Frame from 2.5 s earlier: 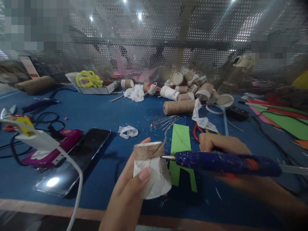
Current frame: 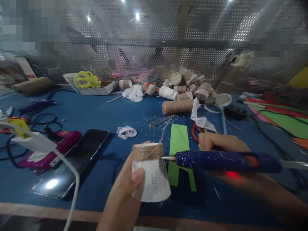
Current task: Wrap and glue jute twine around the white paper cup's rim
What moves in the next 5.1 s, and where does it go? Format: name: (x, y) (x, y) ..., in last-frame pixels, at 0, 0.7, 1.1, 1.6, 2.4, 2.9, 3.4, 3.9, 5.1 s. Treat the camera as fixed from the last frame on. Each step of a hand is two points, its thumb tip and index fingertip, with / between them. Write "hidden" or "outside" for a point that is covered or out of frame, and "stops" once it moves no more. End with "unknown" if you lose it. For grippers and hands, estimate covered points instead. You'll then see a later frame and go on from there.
white paper cup wrapped with twine: (151, 172) (147, 172) (146, 172) (150, 174) (158, 177) (157, 173) (155, 171) (155, 174) (158, 179)
blue hot glue gun: (225, 161) (210, 149) (192, 141) (192, 144) (191, 143) (181, 141) stops
left hand: (139, 162)/(150, 142) (134, 162)/(147, 145) (135, 163)/(152, 148) (136, 162)/(151, 150) (151, 166)/(153, 148) (158, 162)/(146, 142) (155, 159)/(143, 143) (153, 162)/(143, 145) (150, 165)/(148, 147)
right hand: (198, 159)/(216, 162) (197, 150)/(210, 152) (195, 145)/(194, 141) (194, 153)/(190, 146) (191, 145)/(182, 130) (194, 156)/(183, 157) (191, 167)/(188, 171) (187, 163)/(185, 170) (180, 161)/(180, 170)

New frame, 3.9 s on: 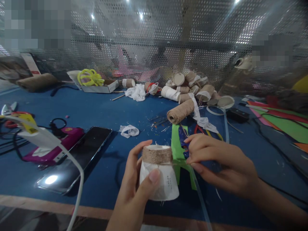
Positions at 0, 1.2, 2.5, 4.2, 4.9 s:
white paper cup wrapped with twine: (158, 173) (161, 178) (161, 179) hidden hidden
spool of jute twine: (181, 112) (181, 112) (181, 112) (181, 112) (172, 103)
long white lace strip: (200, 119) (200, 119) (200, 119) (200, 119) (190, 109)
left hand: (157, 161)/(146, 144) (154, 164)/(150, 146) (170, 175)/(154, 149) unknown
right hand: (190, 163)/(189, 170) (183, 161)/(183, 169) (179, 162)/(180, 171) (178, 129)/(169, 124) (182, 101)/(175, 105)

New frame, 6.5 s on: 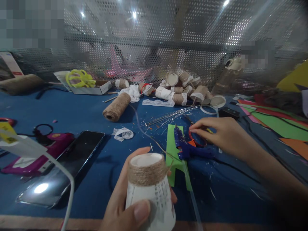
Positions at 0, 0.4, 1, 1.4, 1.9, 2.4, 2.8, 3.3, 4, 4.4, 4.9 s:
white paper cup wrapped with twine: hidden (152, 193) (155, 181) (154, 175) (155, 173) (158, 181) (164, 193) (148, 176) (145, 175) (148, 175) (149, 175)
blue hot glue gun: (189, 148) (186, 147) (189, 138) (196, 133) (210, 128) (202, 142) (193, 143) (215, 148) (219, 166) (221, 167) (223, 167)
notched green paper strip: (175, 157) (175, 157) (180, 151) (185, 154) (183, 150) stops
right hand: (193, 130)/(191, 132) (196, 151)/(186, 140) (200, 145)/(192, 136) (197, 141)/(195, 136) (190, 135)/(197, 141) (175, 156)/(189, 158) (171, 161)/(181, 159) (187, 151)/(198, 156) (193, 167)/(211, 166) (198, 165)/(212, 167) (198, 165)/(212, 166)

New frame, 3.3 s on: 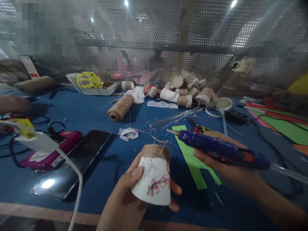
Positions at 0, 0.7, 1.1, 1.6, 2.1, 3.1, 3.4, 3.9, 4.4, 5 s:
blue hot glue gun: (221, 150) (226, 169) (228, 170) (230, 170) (230, 170) (232, 171) stops
left hand: (147, 162)/(163, 154) (144, 160)/(162, 155) (146, 161)/(151, 146) (147, 162)/(148, 144) (148, 167)/(151, 144) (150, 165)/(151, 144) (151, 166)/(150, 142) (154, 166)/(150, 145) (153, 165)/(148, 144) (152, 165)/(145, 143)
right hand: (193, 153)/(204, 158) (199, 170)/(217, 169) (203, 168)/(219, 170) (204, 167)/(219, 169) (204, 168)/(219, 169) (203, 169)/(220, 170) (203, 170)/(220, 170) (203, 171)/(218, 170) (206, 167)/(220, 169) (205, 166)/(221, 167)

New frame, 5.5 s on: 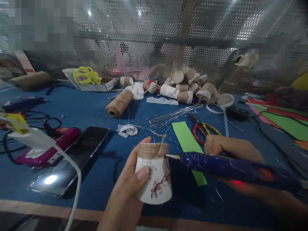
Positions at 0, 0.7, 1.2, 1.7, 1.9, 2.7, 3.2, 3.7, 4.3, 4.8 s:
blue hot glue gun: (237, 169) (235, 170) (236, 171) (236, 173) (235, 172) (238, 174) (235, 171) (235, 170) (232, 169) (196, 139)
left hand: (149, 162)/(149, 140) (144, 157)/(147, 140) (151, 159)/(146, 141) (152, 158)/(143, 140) (148, 159)/(146, 139) (150, 162)/(144, 141) (147, 161)/(150, 139) (146, 162)/(149, 138) (151, 161)/(144, 141) (154, 161)/(146, 142)
right hand: (206, 165)/(223, 165) (205, 166)/(221, 166) (207, 167)/(222, 166) (209, 168)/(221, 166) (209, 167)/(222, 166) (209, 169)/(222, 167) (207, 167)/(223, 167) (206, 165)/(222, 166) (210, 164)/(220, 163) (203, 145)/(196, 138)

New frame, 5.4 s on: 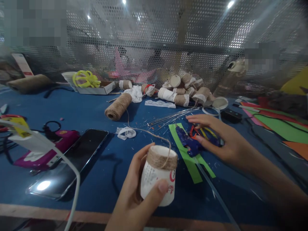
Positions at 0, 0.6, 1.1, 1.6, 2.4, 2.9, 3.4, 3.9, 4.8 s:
small curled white lace scrap: (126, 133) (126, 133) (139, 133) (140, 136) stops
left hand: (167, 170)/(153, 148) (174, 176)/(159, 147) (168, 169)/(154, 147) (163, 167)/(151, 148) (163, 166)/(149, 148) (162, 166)/(148, 148) (162, 168)/(150, 149) (162, 167)/(149, 146) (168, 169)/(149, 146)
right hand: (197, 139)/(187, 125) (182, 157)/(173, 159) (191, 168)/(191, 172) (187, 173)/(188, 181) (181, 168)/(183, 175) (177, 166)/(181, 174) (176, 169)/(184, 177) (175, 166)/(182, 172) (173, 167)/(181, 173)

